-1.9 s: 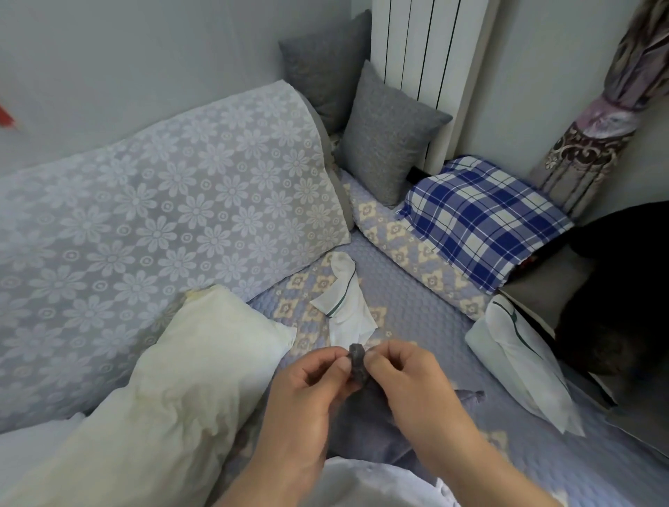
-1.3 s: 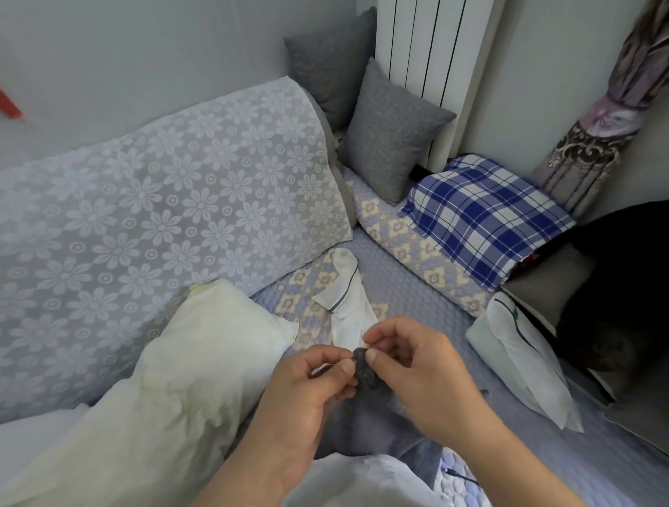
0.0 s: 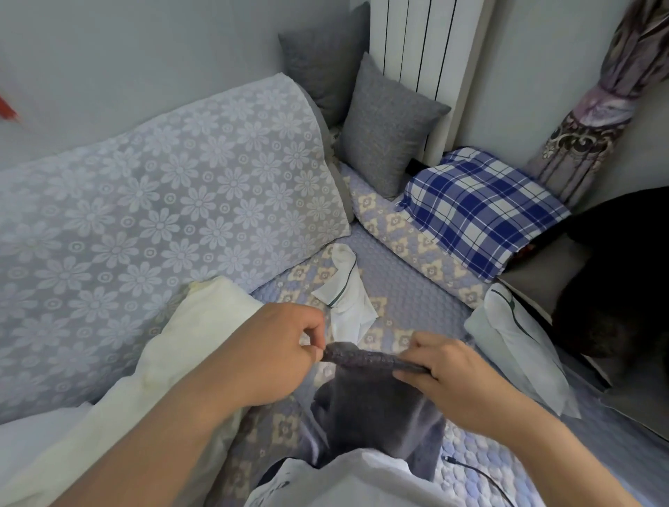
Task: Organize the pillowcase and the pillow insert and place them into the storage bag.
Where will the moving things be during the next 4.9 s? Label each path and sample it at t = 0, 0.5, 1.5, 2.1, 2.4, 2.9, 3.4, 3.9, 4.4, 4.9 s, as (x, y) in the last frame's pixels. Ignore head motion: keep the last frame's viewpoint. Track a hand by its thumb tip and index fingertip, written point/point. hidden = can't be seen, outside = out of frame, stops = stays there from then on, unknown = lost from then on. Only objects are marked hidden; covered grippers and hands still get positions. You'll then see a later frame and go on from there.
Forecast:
gray fabric pillowcase: (374, 402) (338, 366) (343, 341) (345, 385) (362, 374) (360, 377) (357, 373) (352, 390) (352, 391) (361, 386)
left hand: (319, 344)/(319, 351) (237, 249)/(246, 247) (234, 357)/(239, 354) (276, 380)/(279, 382) (305, 325)/(305, 325) (305, 387)/(297, 397) (302, 407)/(300, 412) (304, 430)/(306, 440) (303, 428)/(304, 442) (304, 425)/(303, 438)
right hand: (392, 369)/(411, 383) (454, 367)/(460, 371) (473, 410)/(460, 398) (443, 409)/(436, 407) (409, 325)/(411, 320) (409, 378)/(420, 382) (423, 397)/(420, 408) (356, 375)/(358, 366) (358, 368)/(360, 371) (346, 477)/(345, 484)

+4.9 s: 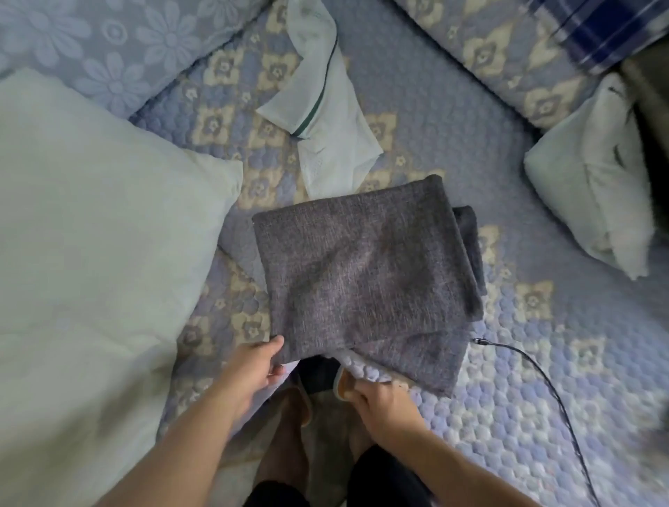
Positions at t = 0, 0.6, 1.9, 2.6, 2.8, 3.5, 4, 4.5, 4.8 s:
gray fabric pillowcase: (364, 269) (366, 266) (345, 303) (554, 63) (461, 143) stops
gray fabric pillowcase: (426, 358) (426, 358) (426, 358) (426, 358) (426, 358) (430, 291) outside hidden hidden
left hand: (282, 335)/(283, 349) (290, 342)/(284, 343) (346, 302)/(349, 305) (477, 94)/(504, 60) (400, 231)/(397, 194) (406, 346)/(408, 302) unknown
right hand: (355, 396)/(354, 403) (465, 288)/(468, 293) (395, 366)/(401, 323) (664, 156)/outside (501, 247)/(502, 219) (484, 339)/(462, 341) outside unknown

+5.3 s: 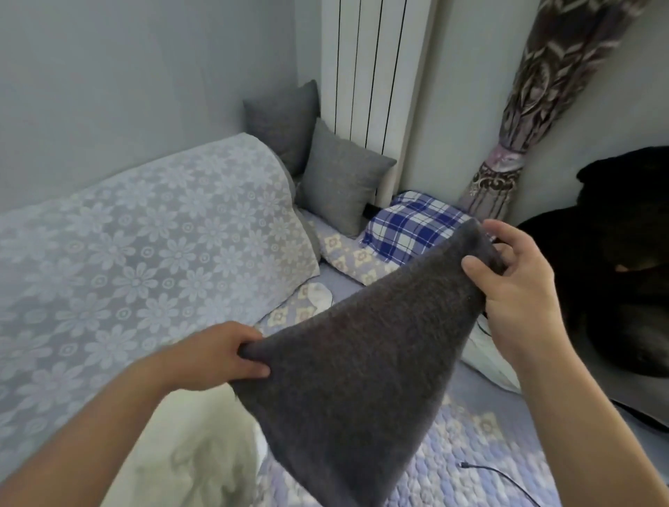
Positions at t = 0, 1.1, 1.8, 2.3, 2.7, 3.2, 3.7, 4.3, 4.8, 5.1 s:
gray fabric pillowcase: (366, 376) (399, 419) (387, 400) (388, 327) (378, 351) (376, 370) (367, 358) (365, 401) (355, 355) (382, 369)
left hand: (272, 374)/(262, 370) outside (328, 377)/(321, 382) (341, 347)/(329, 346) (325, 417)/(323, 401) (332, 430)/(330, 424) (317, 412)/(316, 402) (350, 469)/(352, 476) (325, 399)/(329, 397) (351, 402)/(349, 416)
right hand: (462, 257)/(478, 227) outside (426, 380)/(431, 381) (445, 351)/(451, 339) (440, 415)/(438, 401) (425, 416)/(425, 405) (415, 398)/(415, 392) (379, 381)/(374, 368) (386, 341)/(383, 342) (441, 411)/(435, 409)

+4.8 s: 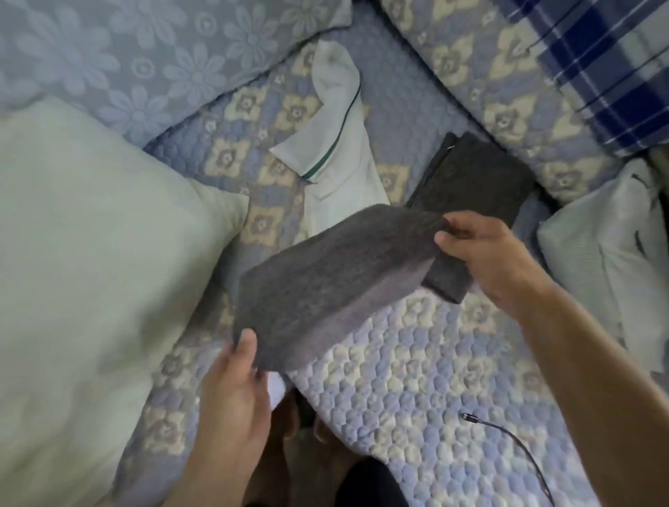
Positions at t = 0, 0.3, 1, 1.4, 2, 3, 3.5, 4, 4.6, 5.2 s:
gray fabric pillowcase: (334, 284) (409, 310) (423, 329) (502, 225) (532, 169) hidden hidden hidden hidden hidden
white mesh bag with green zipper: (332, 146) (332, 146) (332, 146) (332, 146) (347, 164) hidden hidden hidden hidden hidden
left hand: (256, 328)/(270, 318) (312, 339)/(305, 351) (325, 311)/(314, 311) (389, 285)/(389, 276) (334, 229)/(324, 227) unknown
right hand: (432, 234)/(426, 236) (479, 373)/(470, 366) (441, 322)/(451, 328) (540, 212)/(548, 199) (438, 252)/(451, 222) (318, 465)/(362, 297) unknown

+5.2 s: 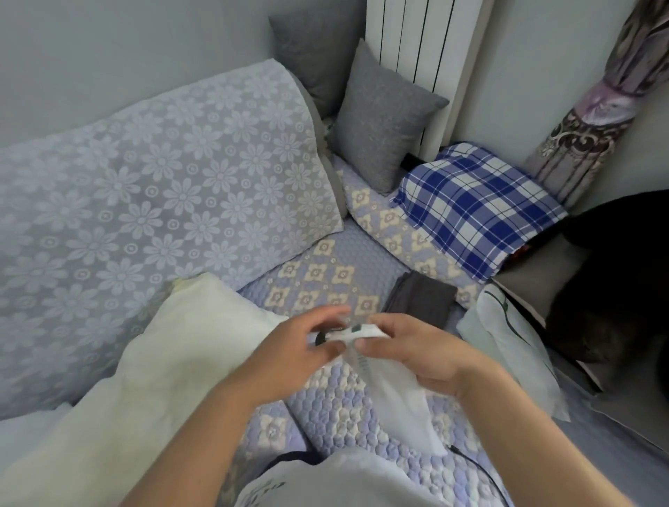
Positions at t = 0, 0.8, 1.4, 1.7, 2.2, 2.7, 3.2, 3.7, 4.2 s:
white mesh bag with green zipper: (389, 382) (348, 343) (346, 346) (345, 348) (363, 274) (308, 349) (356, 355) (363, 341) (368, 368)
left hand: (346, 343)/(358, 310) (336, 319)/(334, 315) (318, 285)/(335, 287) (291, 312)/(307, 290) (319, 360)/(323, 343) (310, 302)/(326, 306) (342, 322)/(339, 343) (324, 350)/(300, 310) (321, 357)/(323, 357)
right hand: (353, 343)/(350, 345) (373, 302)/(369, 296) (390, 295)/(378, 291) (385, 296)/(377, 290) (428, 218)/(439, 208) (329, 325)/(334, 323) (378, 344)/(379, 353) (427, 307)/(422, 314) (386, 377)/(384, 385)

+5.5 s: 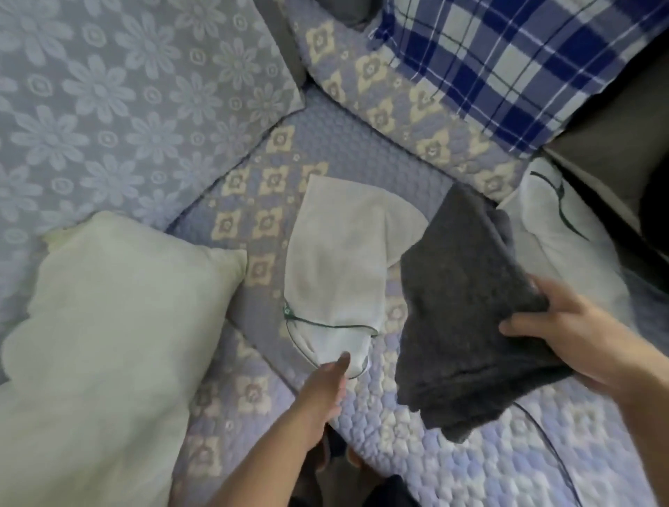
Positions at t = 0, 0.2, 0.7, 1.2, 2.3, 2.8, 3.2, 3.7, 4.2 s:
gray fabric pillowcase: (476, 392) (517, 492) (371, 387) (387, 456) (352, 351) (329, 403) (337, 379) (344, 378) (364, 364)
gray fabric pillowcase: (470, 314) (420, 391) (393, 482) (347, 490) (318, 393) (305, 374) (313, 360) (323, 355) (336, 364)
white mesh bag with green zipper: (340, 261) (325, 277) (325, 277) (325, 277) (340, 262) (326, 252) (320, 249) (325, 249) (326, 258)
left hand: (350, 353)/(349, 370) (280, 319)/(327, 328) (286, 424)/(288, 337) (313, 460)/(324, 456) (328, 278)/(327, 282) (305, 304)/(316, 284) (275, 294)/(275, 286) (312, 325)/(292, 317) (309, 324)/(304, 329)
right hand: (499, 331)/(482, 306) (507, 447)/(462, 396) (416, 479)/(394, 465) (439, 355)/(381, 378) (344, 392)/(336, 380) (334, 331)/(335, 290) (352, 324)/(366, 298) (353, 306)/(387, 287) (385, 344)/(374, 330)

